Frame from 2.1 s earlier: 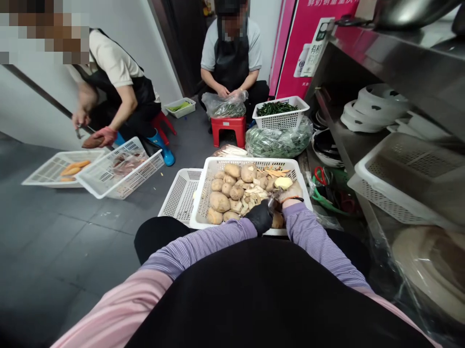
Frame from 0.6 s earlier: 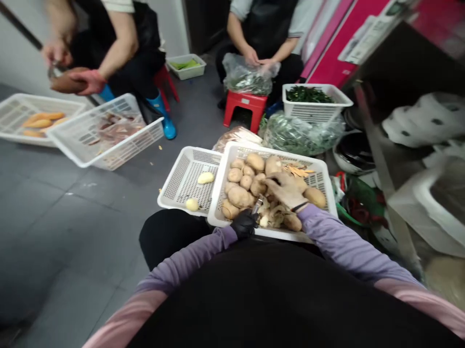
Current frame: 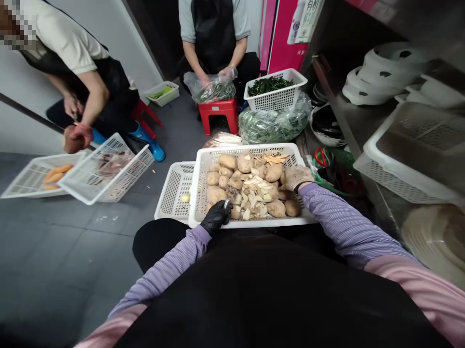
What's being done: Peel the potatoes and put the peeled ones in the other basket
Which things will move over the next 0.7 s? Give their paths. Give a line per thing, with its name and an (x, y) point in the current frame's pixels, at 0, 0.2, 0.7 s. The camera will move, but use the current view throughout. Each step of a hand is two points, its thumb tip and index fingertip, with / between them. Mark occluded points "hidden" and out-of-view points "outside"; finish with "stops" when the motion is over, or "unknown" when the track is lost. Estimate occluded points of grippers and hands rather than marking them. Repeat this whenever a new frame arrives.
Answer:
right hand: (280, 188)/(287, 174) (276, 181)/(278, 178) (266, 201)/(267, 191)

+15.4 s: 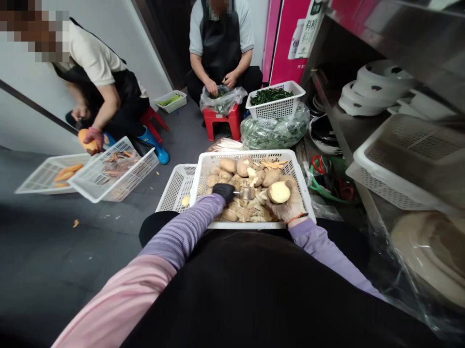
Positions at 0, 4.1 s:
metal vegetable peeler: (246, 193) (258, 187)
potato: (279, 192) (270, 198)
left hand: (240, 195)/(238, 194) (245, 178)/(247, 180)
right hand: (284, 181)/(279, 181) (265, 186)/(265, 187)

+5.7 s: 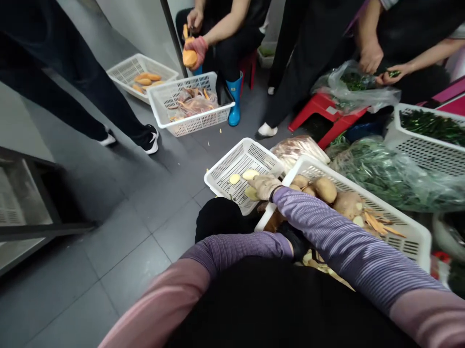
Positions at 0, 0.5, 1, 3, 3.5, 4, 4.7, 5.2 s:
metal vegetable peeler: hidden (308, 242) (302, 237) (357, 233) (377, 250) (359, 242) (375, 259) (377, 269)
potato: (252, 192) (235, 184) (235, 184) (235, 184) (235, 184) (235, 184) hidden hidden
potato: hidden hidden hidden hidden (410, 288) (410, 306) (411, 300) hidden
right hand: (246, 192)/(243, 179) (405, 278)/(418, 280) unknown

